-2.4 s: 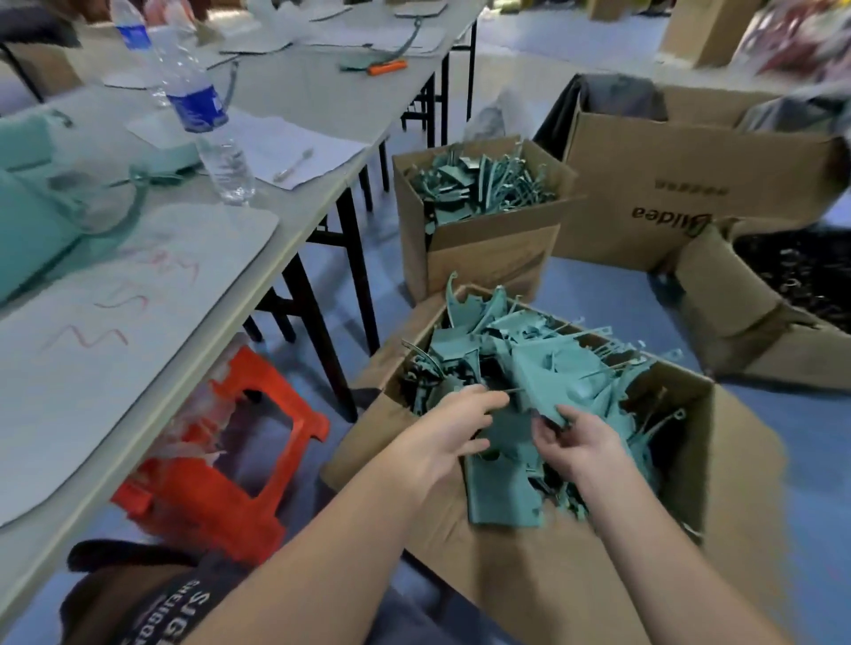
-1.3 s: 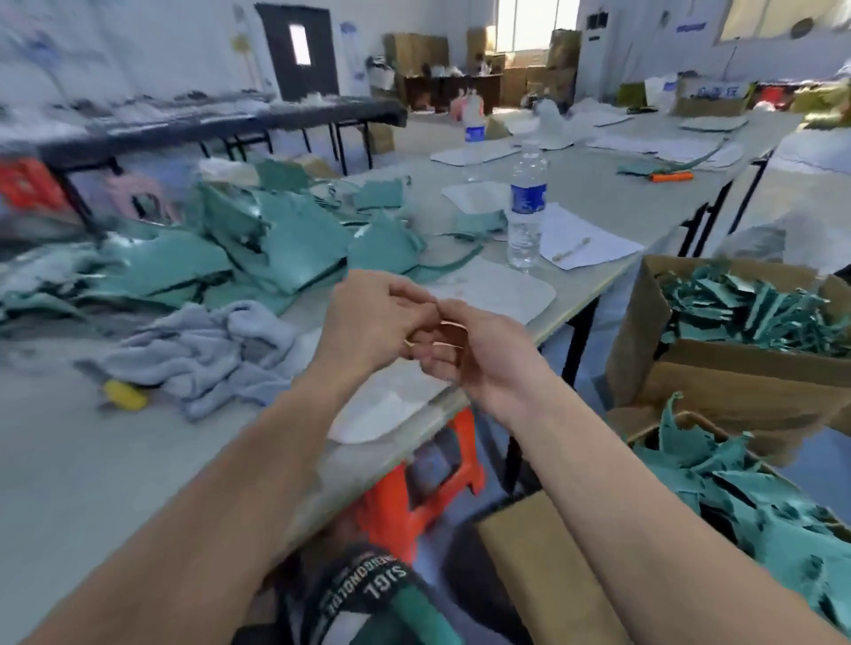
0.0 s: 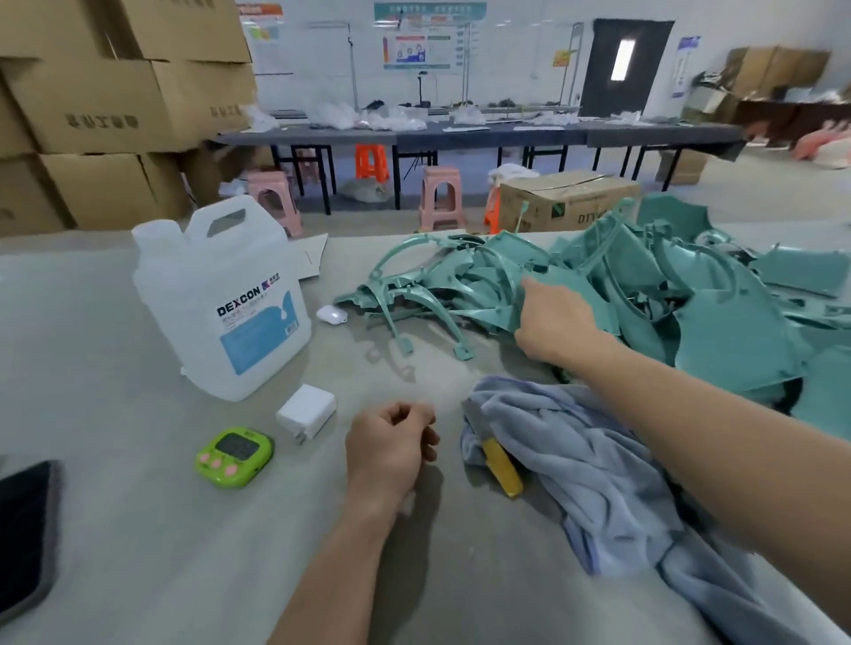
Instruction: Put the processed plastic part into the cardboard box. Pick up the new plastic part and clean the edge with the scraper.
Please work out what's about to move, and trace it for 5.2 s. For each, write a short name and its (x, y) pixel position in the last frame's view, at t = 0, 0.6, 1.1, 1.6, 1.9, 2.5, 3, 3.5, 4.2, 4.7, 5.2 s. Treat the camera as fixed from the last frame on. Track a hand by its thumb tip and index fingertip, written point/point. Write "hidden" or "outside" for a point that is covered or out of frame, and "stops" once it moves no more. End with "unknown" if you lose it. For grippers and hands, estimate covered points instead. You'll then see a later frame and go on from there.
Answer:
teal plastic part: (574, 290) (600, 228) (432, 406) (407, 407) (436, 427) (452, 403) (431, 393) (446, 391) (443, 386) (432, 385) (422, 391)
yellow-handled scraper blade: (495, 455) (495, 455) (495, 455) (505, 432) (514, 400) (528, 394) (478, 417) (431, 447) (533, 370) (452, 429) (472, 405)
left hand: (425, 404)/(435, 424) (423, 414)/(432, 431) (423, 426)/(420, 407) (377, 402)/(378, 408) (411, 419)/(415, 425) (427, 412)/(427, 414) (389, 414)/(389, 423) (402, 422)/(395, 436) (396, 421)/(406, 426) (377, 412)/(375, 426) (374, 412)/(367, 425)
right hand: (534, 323)/(533, 300) (621, 246)/(614, 221) (486, 413)/(464, 405) (510, 448)/(517, 459) (494, 438)/(482, 437) (499, 413)/(519, 426) (471, 438)/(473, 447) (447, 466)/(468, 486) (539, 390)/(546, 420) (471, 444)/(486, 468) (495, 416)/(501, 436)

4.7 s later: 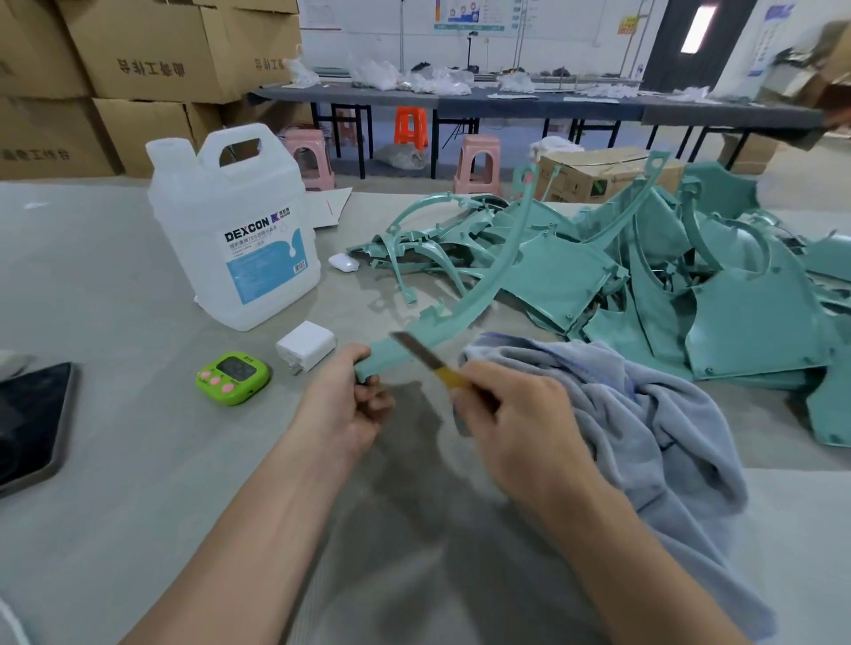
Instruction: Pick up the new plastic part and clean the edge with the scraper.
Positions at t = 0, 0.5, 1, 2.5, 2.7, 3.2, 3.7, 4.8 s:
teal plastic part: (428, 330) (418, 335) (430, 329) (446, 339) (452, 339) (432, 338) (444, 343) (432, 340)
yellow-handled scraper blade: (439, 367) (463, 348) (561, 304) (552, 305) (509, 308) (454, 307) (489, 314) (526, 329)
left hand: (372, 349)/(366, 359) (368, 348)/(358, 357) (372, 350)/(373, 359) (415, 323)/(421, 325) (421, 329)/(423, 334) (436, 337)/(429, 357) (425, 337)/(418, 348) (414, 331)/(410, 343)
right hand: (455, 383)/(467, 407) (485, 361)/(488, 381) (560, 336)/(562, 365) (548, 329)/(535, 361) (516, 336)/(517, 372) (465, 334)/(483, 374) (499, 335)/(519, 379) (541, 342)/(554, 380)

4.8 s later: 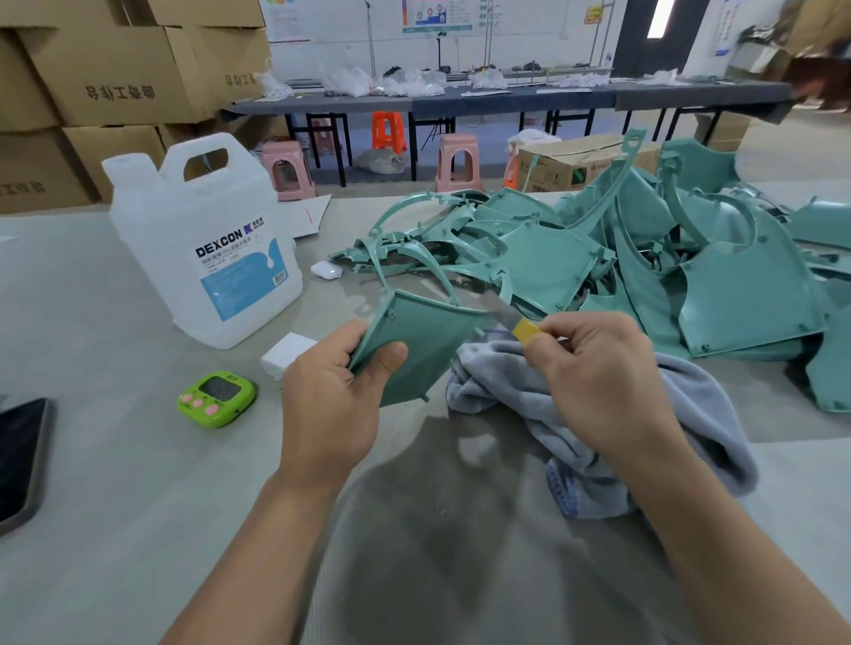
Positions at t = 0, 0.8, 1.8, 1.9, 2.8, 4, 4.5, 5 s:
teal plastic part: (419, 342) (425, 345) (423, 351) (420, 349) (409, 359) (353, 357) (359, 363) (348, 362)
yellow-handled scraper blade: (516, 322) (512, 328) (530, 334) (488, 329) (533, 338) (543, 332) (514, 331) (535, 349)
left hand: (400, 334)/(397, 347) (404, 342)/(386, 367) (400, 345)/(396, 339) (398, 342)/(394, 335) (384, 345)/(383, 336) (322, 343)/(329, 341) (332, 346)/(340, 344) (322, 344)/(329, 338)
right hand: (532, 334)/(549, 372) (527, 337)/(543, 376) (542, 340)/(563, 378) (510, 346)/(535, 385) (540, 340)/(565, 379) (561, 344)/(574, 380) (524, 338)/(542, 382) (546, 350)/(569, 391)

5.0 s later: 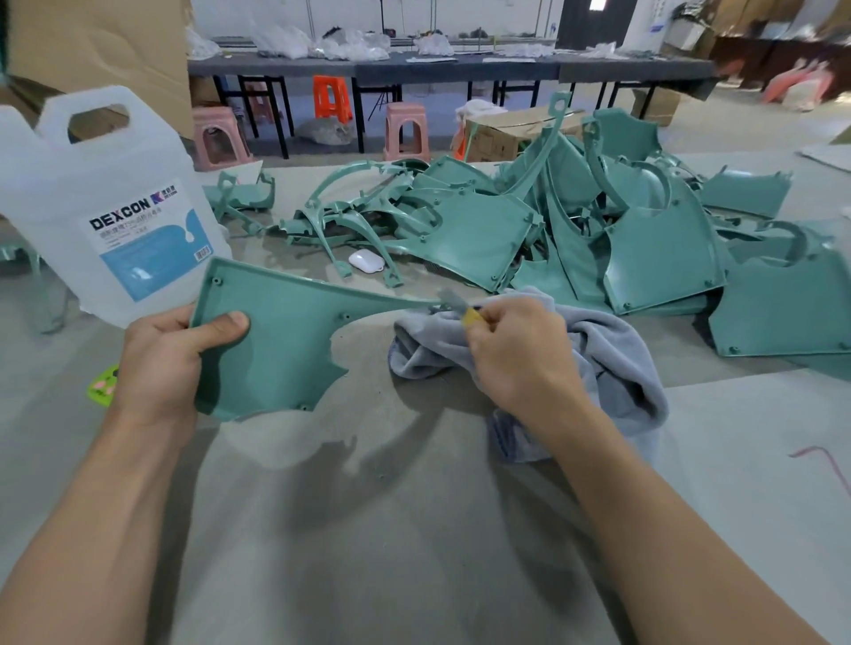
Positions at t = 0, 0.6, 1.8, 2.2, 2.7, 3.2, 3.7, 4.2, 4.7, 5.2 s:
teal plastic part: (277, 335) (266, 317) (299, 336) (306, 339) (332, 328) (334, 318) (366, 341) (374, 326) (372, 325) (348, 324)
yellow-handled scraper blade: (467, 313) (442, 291) (430, 291) (458, 311) (384, 286) (372, 289) (381, 306) (439, 285) (473, 290) (498, 259)
left hand: (247, 318)/(253, 311) (228, 308)/(240, 302) (269, 318)/(272, 316) (280, 320)/(279, 315) (309, 312)/(312, 306) (317, 308)/(310, 318) (376, 330)/(374, 328) (355, 321)/(357, 308) (353, 332)/(353, 320) (314, 316)/(320, 307)
right hand: (478, 313)/(497, 350) (450, 304)/(459, 345) (443, 313)/(446, 346) (465, 310)/(478, 352) (395, 303)/(410, 343) (383, 317)/(401, 352) (391, 329)/(410, 363) (451, 304)/(464, 348) (484, 302)/(504, 338) (508, 286)/(520, 321)

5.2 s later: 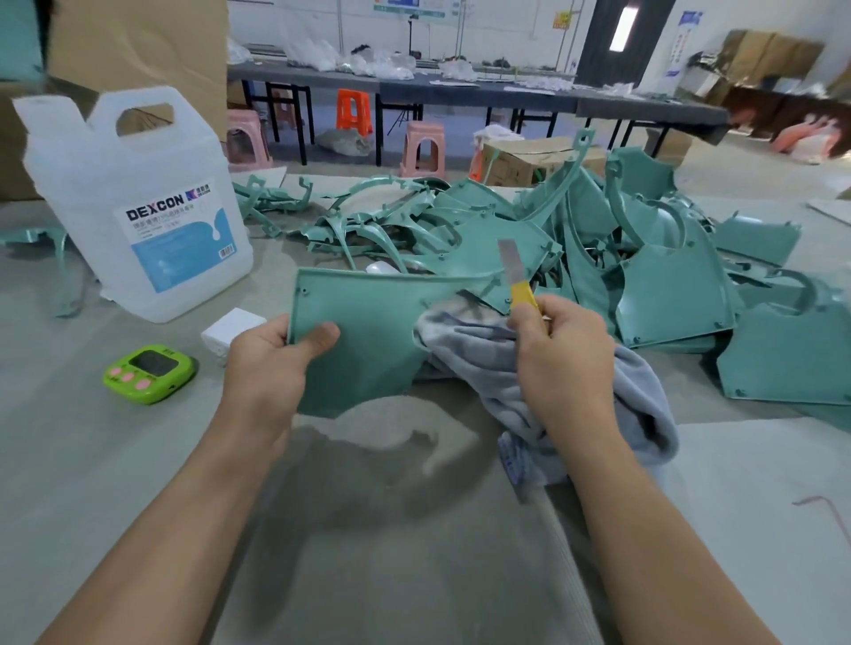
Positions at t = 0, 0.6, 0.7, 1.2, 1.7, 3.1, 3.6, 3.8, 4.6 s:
teal plastic part: (366, 332) (387, 326) (382, 320) (382, 321) (386, 323) (383, 339) (378, 338) (376, 334) (383, 319)
yellow-handled scraper blade: (517, 282) (453, 296) (514, 269) (525, 276) (457, 302) (433, 330) (455, 333) (452, 348) (444, 325)
left hand: (333, 321)/(340, 314) (360, 352)/(374, 364) (357, 354)/(368, 365) (348, 358)/(358, 372) (351, 361)/(360, 375) (354, 353)/(363, 369) (347, 342)/(356, 358) (340, 340)/(349, 356) (352, 350)/(360, 361)
right hand: (524, 309)/(534, 345) (470, 311)/(459, 327) (526, 296)/(521, 328) (536, 302)/(534, 335) (488, 324)/(490, 351) (439, 359)/(422, 357) (458, 362)/(443, 361) (457, 371)/(443, 372) (447, 347)/(434, 347)

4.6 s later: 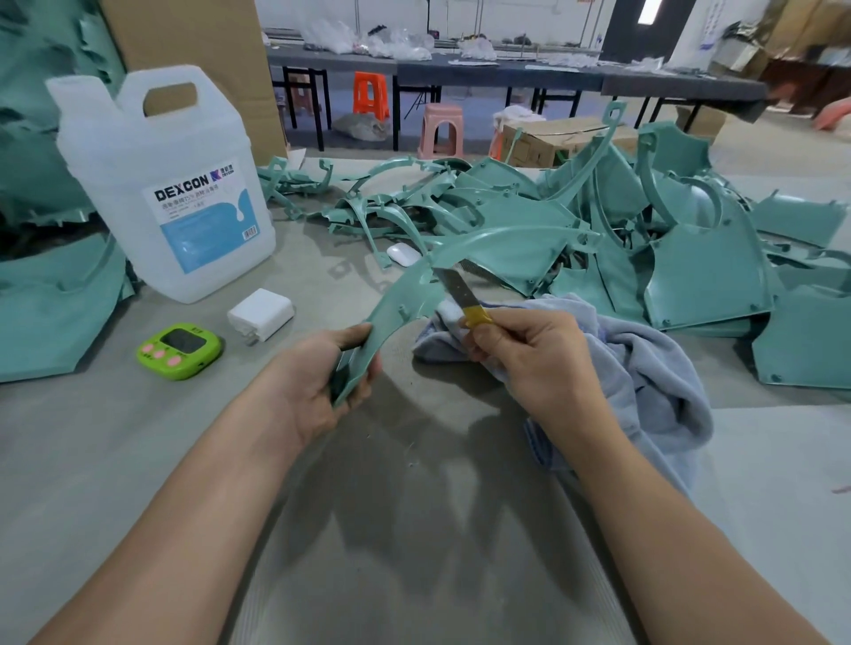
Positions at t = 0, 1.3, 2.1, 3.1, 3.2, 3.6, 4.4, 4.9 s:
teal plastic part: (406, 299) (384, 295) (385, 299) (378, 289) (378, 291) (379, 289) (378, 274) (411, 380)
yellow-handled scraper blade: (468, 305) (421, 341) (416, 338) (441, 307) (431, 320) (425, 322) (461, 287) (429, 335)
left hand: (374, 330)/(382, 341) (361, 318)/(369, 316) (361, 318)/(365, 319) (359, 307)/(367, 309) (359, 307)/(369, 307) (357, 309)/(365, 310) (354, 301)/(359, 279) (397, 332)/(407, 320)
right hand: (470, 327)/(457, 327) (437, 356)/(432, 371) (439, 355)/(437, 375) (453, 335)/(441, 346) (446, 344)/(439, 362) (440, 348)/(429, 363) (450, 319)/(437, 334) (444, 351)/(438, 364)

